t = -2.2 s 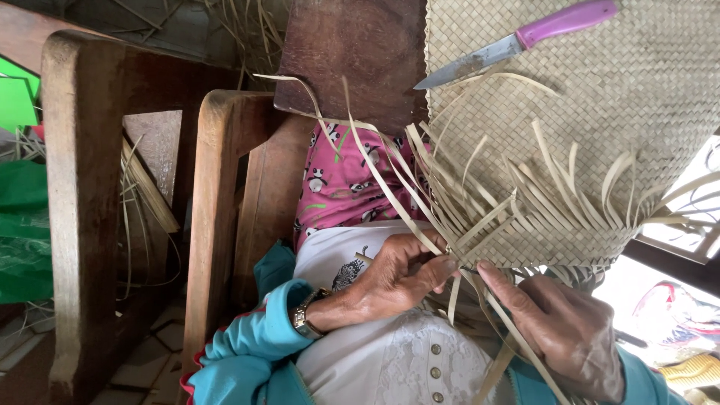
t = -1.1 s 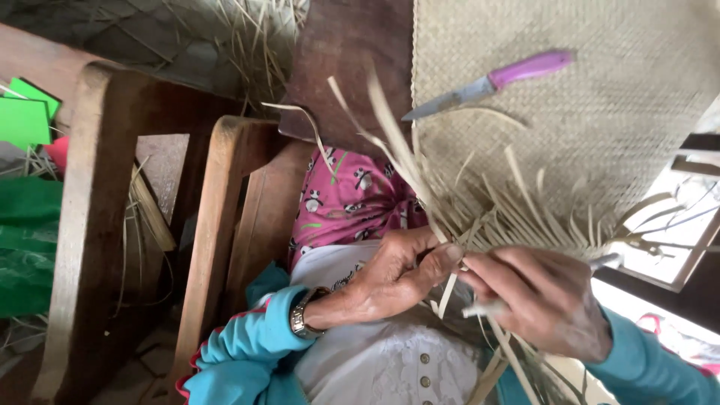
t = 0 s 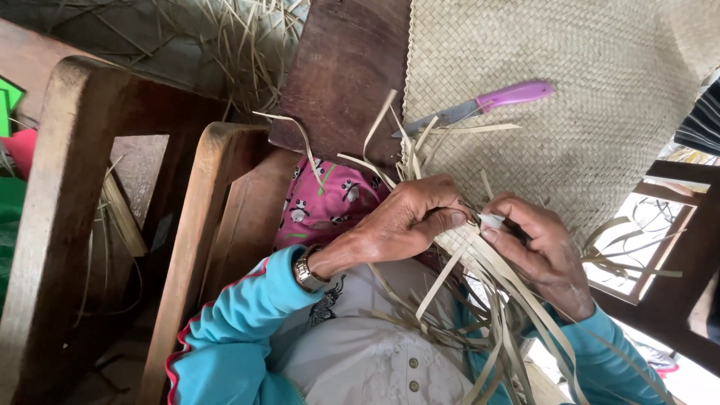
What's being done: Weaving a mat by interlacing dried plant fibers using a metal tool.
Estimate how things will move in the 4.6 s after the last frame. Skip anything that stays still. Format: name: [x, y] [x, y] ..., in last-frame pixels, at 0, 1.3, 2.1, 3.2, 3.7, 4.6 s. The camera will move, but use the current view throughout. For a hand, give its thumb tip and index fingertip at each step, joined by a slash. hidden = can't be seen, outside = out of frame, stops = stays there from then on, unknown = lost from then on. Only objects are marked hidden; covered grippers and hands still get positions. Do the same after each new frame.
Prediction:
small woven piece with loose fiber ends: [478, 247] [476, 256] [484, 278] [464, 275] [464, 278] [472, 274]
slim metal weaving tool with white wrap: [504, 227] [497, 240] [473, 268] [489, 259] [493, 259] [516, 273]
left hand: [464, 214]/[455, 226] [426, 231]/[455, 230] [421, 270]/[425, 290] [413, 274]/[412, 293] [417, 275]/[423, 286] [418, 266]/[419, 244]
right hand: [485, 228]/[478, 227] [474, 245]/[470, 244] [453, 278]/[449, 258] [456, 255]/[453, 255] [462, 255]/[456, 251] [480, 274]/[489, 248]

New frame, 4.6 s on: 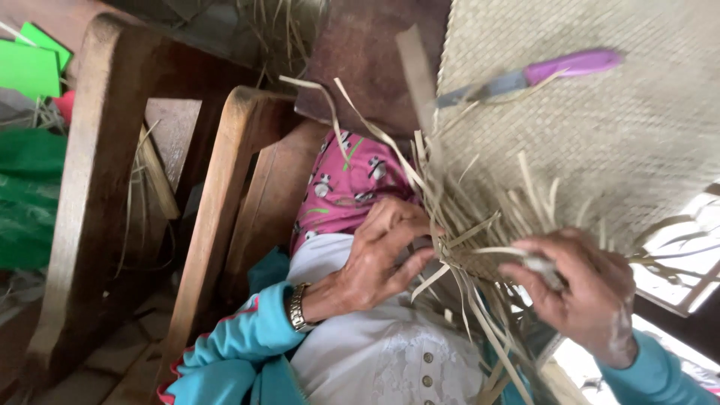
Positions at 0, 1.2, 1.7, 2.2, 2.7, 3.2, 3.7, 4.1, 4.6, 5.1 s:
small woven piece with loose fiber ends: [495, 266] [520, 229] [520, 231] [521, 232] [526, 232] [528, 231] [516, 232] stops
slim metal weaving tool with white wrap: [546, 270] [563, 207] [560, 205] [555, 203] [552, 203] [550, 203] [547, 205] [547, 204] [541, 209] [539, 209]
left hand: [436, 252]/[440, 229] [506, 182]/[530, 175] [498, 190]/[514, 184] [504, 191]/[521, 187] [515, 194]/[517, 195] [504, 217]/[505, 216] [495, 194]/[494, 187] [496, 191]/[501, 180] [495, 189]/[497, 181] [495, 191]/[493, 163]
right hand: [505, 267]/[519, 240] [533, 213]/[532, 221] [529, 210]/[530, 221] [529, 207]/[527, 220] [525, 210]/[528, 217] [526, 209]/[554, 225] [522, 209]/[529, 222] [520, 209]/[540, 227] [515, 213]/[525, 229] [513, 212]/[526, 233]

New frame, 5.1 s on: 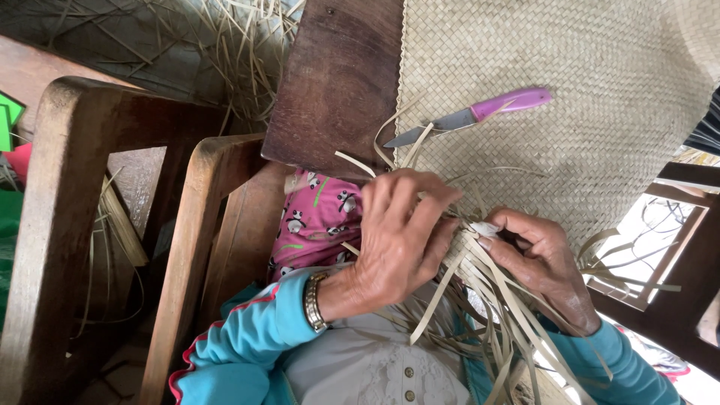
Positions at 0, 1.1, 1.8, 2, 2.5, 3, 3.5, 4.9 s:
small woven piece with loose fiber ends: [477, 259] [442, 291] [450, 296] [452, 300] [452, 294] [448, 298] [447, 301] [444, 292]
slim metal weaving tool with white wrap: [499, 233] [449, 272] [464, 273] [485, 279] [497, 260] [474, 270] [427, 274] [452, 276]
left hand: [457, 222]/[453, 196] [416, 295]/[407, 294] [406, 295]/[411, 288] [404, 300]/[398, 304] [394, 299]/[381, 310] [391, 303]/[389, 301] [387, 305]/[387, 303] [393, 289]/[390, 305]
right hand: [477, 237]/[490, 256] [434, 269]/[420, 262] [441, 285]/[425, 266] [447, 281]/[434, 273] [481, 265]/[438, 261] [441, 280]/[428, 261] [385, 298]/[379, 272] [438, 254]/[439, 275]

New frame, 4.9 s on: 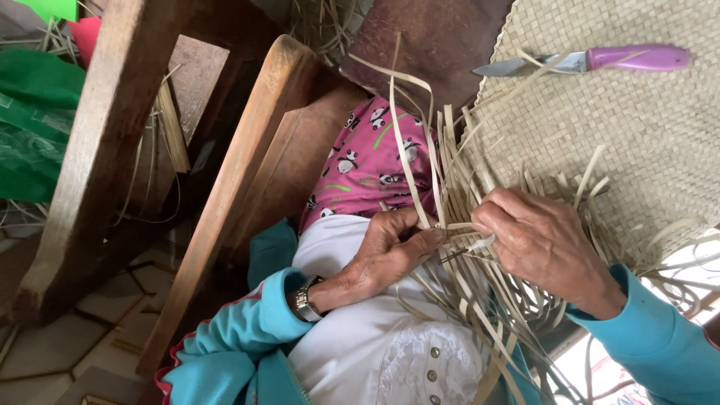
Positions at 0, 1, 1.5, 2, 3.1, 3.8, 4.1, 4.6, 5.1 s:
small woven piece with loose fiber ends: [495, 250] [513, 249] [506, 250] [505, 250] [501, 248] [499, 246] [503, 246] [505, 247] [513, 252]
slim metal weaving tool with white wrap: [506, 236] [507, 269] [584, 217] [585, 214] [583, 220] [570, 208] [561, 204] [570, 205] [547, 197]
left hand: [442, 231]/[433, 247] [445, 227]/[451, 232] [441, 228]/[437, 241] [445, 227]/[442, 237] [441, 226]/[446, 232] [438, 220]/[444, 223] [442, 218]/[445, 225] [440, 218]/[449, 221] [443, 217]/[444, 231]
right hand: [497, 211]/[493, 232] [448, 274]/[454, 253] [506, 212]/[514, 218] [485, 226]/[507, 209] [485, 223]/[504, 221] [481, 215]/[483, 199] [483, 219]/[491, 207] [480, 218]/[491, 208] [472, 217]/[487, 216]

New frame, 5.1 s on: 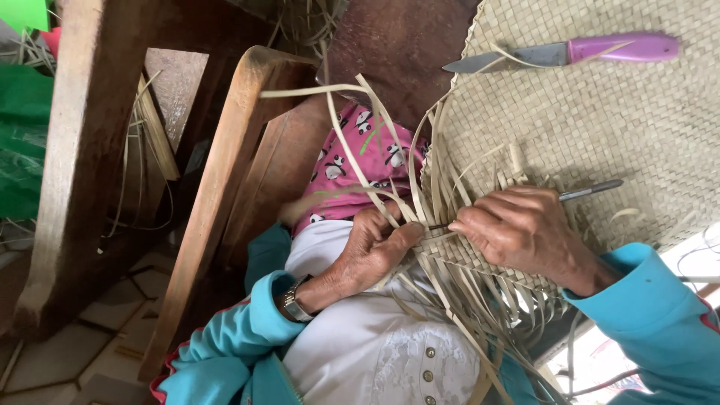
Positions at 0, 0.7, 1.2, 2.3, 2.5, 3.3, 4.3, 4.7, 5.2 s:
slim metal weaving tool with white wrap: [526, 205] [528, 206] [515, 208] [511, 214] [511, 214] [524, 216] [533, 224] [547, 232] [580, 244]
left hand: [420, 226]/[421, 240] [430, 231]/[434, 229] [383, 231]/[387, 217] [414, 229]/[412, 231] [415, 229]/[415, 233] [426, 227]/[414, 222] [430, 220]/[427, 232] [432, 219]/[430, 230] [431, 219]/[421, 233]
right hand: [451, 224]/[467, 223] [454, 221]/[466, 227] [444, 218]/[459, 223] [446, 216]/[457, 227] [447, 216]/[456, 226] [444, 221]/[454, 222] [497, 212]/[439, 214] [498, 220]/[440, 218] [503, 220]/[464, 214]

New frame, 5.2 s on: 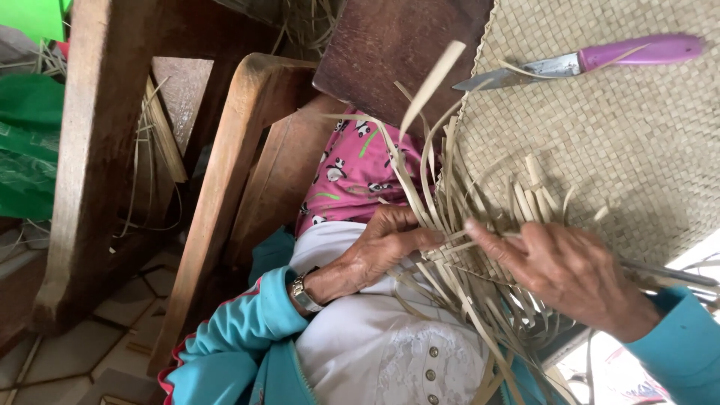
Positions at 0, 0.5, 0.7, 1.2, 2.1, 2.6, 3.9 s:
small woven piece with loose fiber ends: [506, 266] [519, 260] [520, 259] [530, 268] [505, 275] [502, 276] [510, 282]
slim metal weaving tool with white wrap: [602, 261] [632, 252] [628, 251] [593, 242] [533, 225] [538, 227] [499, 238]
left hand: [442, 237]/[433, 251] [442, 233]/[427, 254] [447, 228]/[422, 252] [445, 245]/[418, 271] [446, 244]/[459, 235] [443, 246]/[406, 267] [451, 258]/[454, 261]
right hand: [517, 232]/[476, 229] [555, 212]/[504, 212] [556, 208]/[500, 205] [642, 177]/[593, 159] [475, 232]/[476, 237] [493, 231]/[482, 232] [465, 254]/[476, 263]

